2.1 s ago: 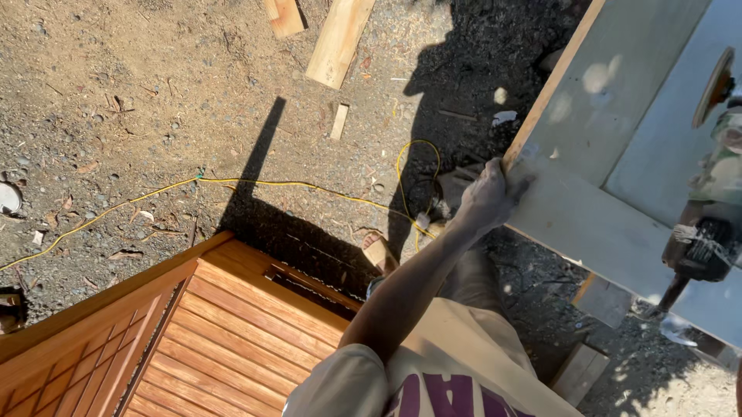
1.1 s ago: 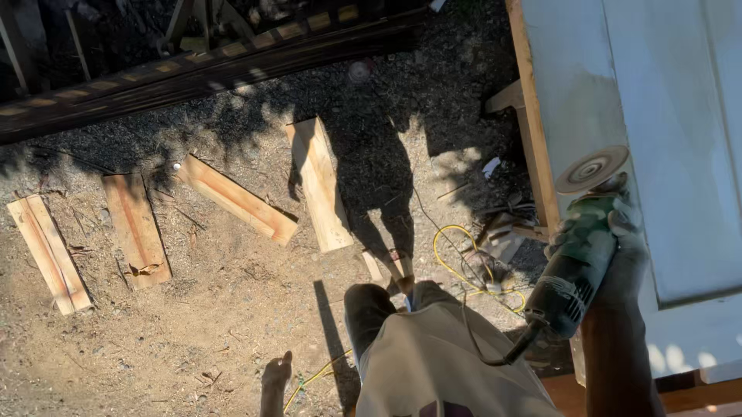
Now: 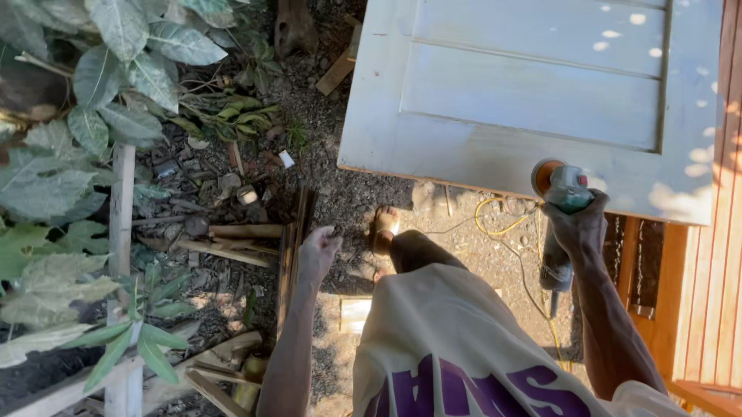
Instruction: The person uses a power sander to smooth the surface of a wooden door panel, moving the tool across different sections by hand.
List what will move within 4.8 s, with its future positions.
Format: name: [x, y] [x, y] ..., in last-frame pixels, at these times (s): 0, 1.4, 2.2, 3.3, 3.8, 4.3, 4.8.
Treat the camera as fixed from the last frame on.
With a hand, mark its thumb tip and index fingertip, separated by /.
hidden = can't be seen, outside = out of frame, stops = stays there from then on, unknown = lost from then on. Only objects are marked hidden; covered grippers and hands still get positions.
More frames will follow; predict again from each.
green and silver power sander with orange disc: [565, 206] [410, 134] [374, 129] [383, 110] [370, 144] [376, 112] [381, 153]
left hand: [336, 237]/[334, 236] [413, 141]/[412, 159] [377, 140]/[380, 155] [388, 114]/[393, 132] [377, 148]/[382, 158] [381, 110]/[393, 128] [389, 167]/[392, 178]
right hand: [544, 211]/[588, 197] [398, 142]/[432, 126] [368, 131]/[396, 109] [379, 120]/[400, 95] [367, 163]/[382, 124] [375, 120]/[387, 96] [370, 151]/[389, 127]

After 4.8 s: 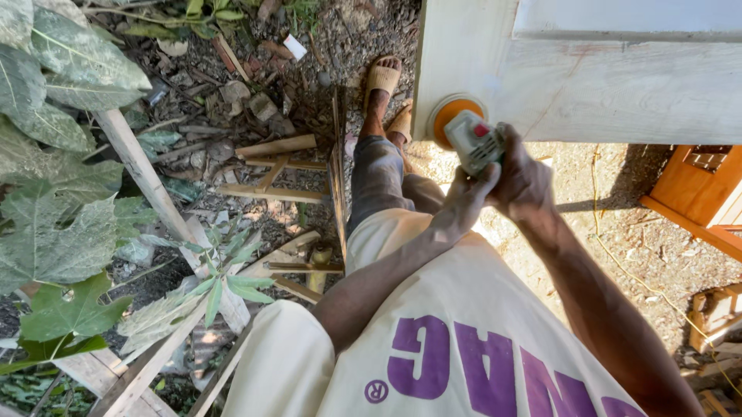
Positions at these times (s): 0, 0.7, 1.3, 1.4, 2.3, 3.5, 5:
green and silver power sander with orange disc: [480, 149] [572, 148] [476, 115] [481, 95] outside outside outside
left hand: [492, 171]/[485, 161] [583, 166]/[562, 183] [477, 129]/[462, 104] [470, 99]/[461, 76] outside outside outside
right hand: [469, 164]/[503, 127] [550, 160]/[606, 139] [465, 136]/[515, 110] [463, 119]/[517, 95] outside outside outside

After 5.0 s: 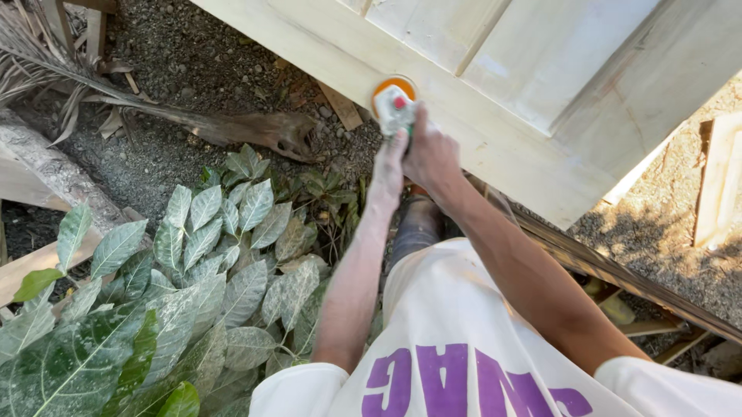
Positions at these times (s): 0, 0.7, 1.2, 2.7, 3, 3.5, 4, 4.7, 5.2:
green and silver power sander with orange disc: [398, 120] [512, 156] [590, 120] [561, 124] [566, 120] [538, 79] [535, 45] [511, 60] [555, 114]
left hand: [399, 132]/[400, 124] [521, 168]/[515, 162] [603, 137]/[583, 141] [578, 140]/[555, 160] [585, 142]/[558, 161] [553, 94]/[536, 117] [551, 55]/[532, 81] [523, 73]/[522, 83] [571, 130]/[551, 141]
right hand: [398, 142]/[423, 102] [502, 178]/[540, 140] [574, 146]/[626, 100] [542, 150]/[589, 103] [546, 148]/[596, 104] [524, 105]/[570, 52] [516, 75]/[560, 14] [509, 95]/[541, 35] [544, 146]/[588, 94]

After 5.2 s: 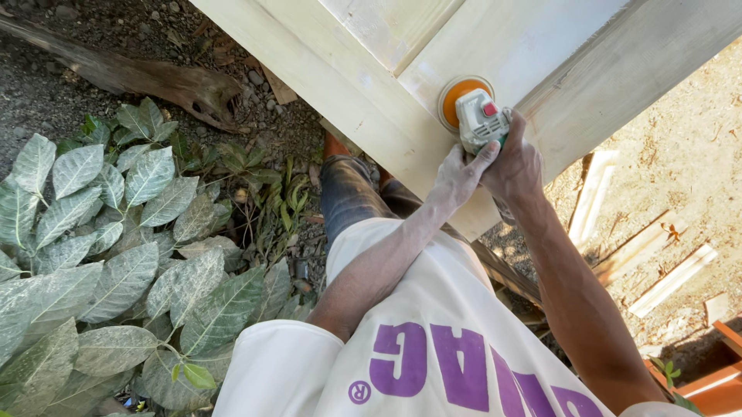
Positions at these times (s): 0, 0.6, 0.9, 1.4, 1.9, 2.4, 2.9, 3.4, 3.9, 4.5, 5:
green and silver power sander with orange disc: [483, 129] [434, 78] [401, 42] outside outside outside outside [399, 42] outside [429, 67] outside
left hand: [495, 148]/[476, 154] [444, 94]/[436, 112] [411, 57]/[411, 78] outside/[370, 19] outside outside outside/[368, 25] [405, 48]/[401, 70] outside [436, 83]/[430, 93] outside
right hand: [469, 158]/[514, 115] [423, 107]/[467, 59] [393, 73]/[430, 17] [352, 18]/outside outside outside [349, 21]/outside [388, 71]/[431, 16] outside [414, 97]/[458, 41] outside

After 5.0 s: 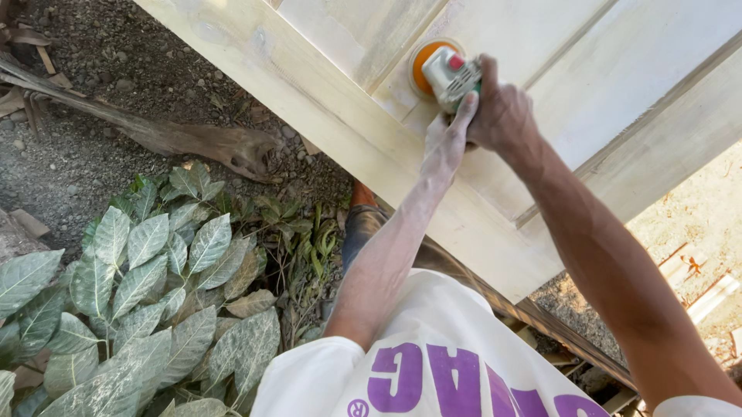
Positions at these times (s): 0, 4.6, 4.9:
green and silver power sander with orange disc: [457, 83] [517, 9] outside
left hand: [466, 97]/[465, 101] [267, 12]/[213, 5] [268, 5]/outside
right hand: [453, 113]/[483, 61] [512, 38]/outside [544, 2]/outside

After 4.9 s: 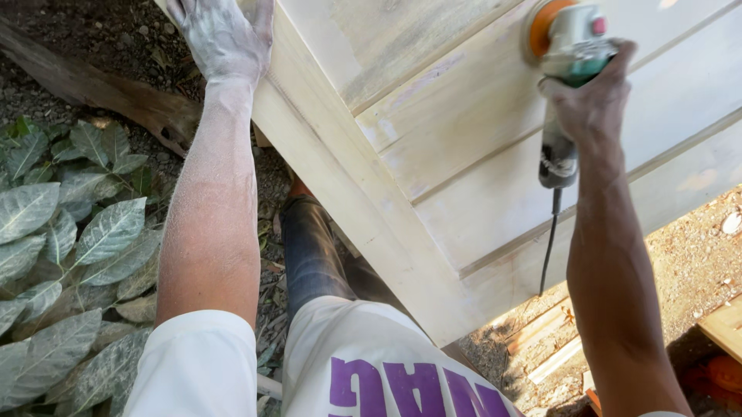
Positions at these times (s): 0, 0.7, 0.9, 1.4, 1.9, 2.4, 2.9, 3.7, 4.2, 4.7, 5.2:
green and silver power sander with orange disc: [575, 58] [474, 109] [418, 94] [331, 32] [364, 89] [362, 86] [338, 40] outside outside outside outside
right hand: [544, 87]/[600, 49] [450, 132]/[507, 98] [393, 122]/[450, 85] [320, 65]/[371, 12] [342, 112]/[396, 70] [341, 113]/[394, 68] [324, 71]/[371, 18] outside outside outside outside

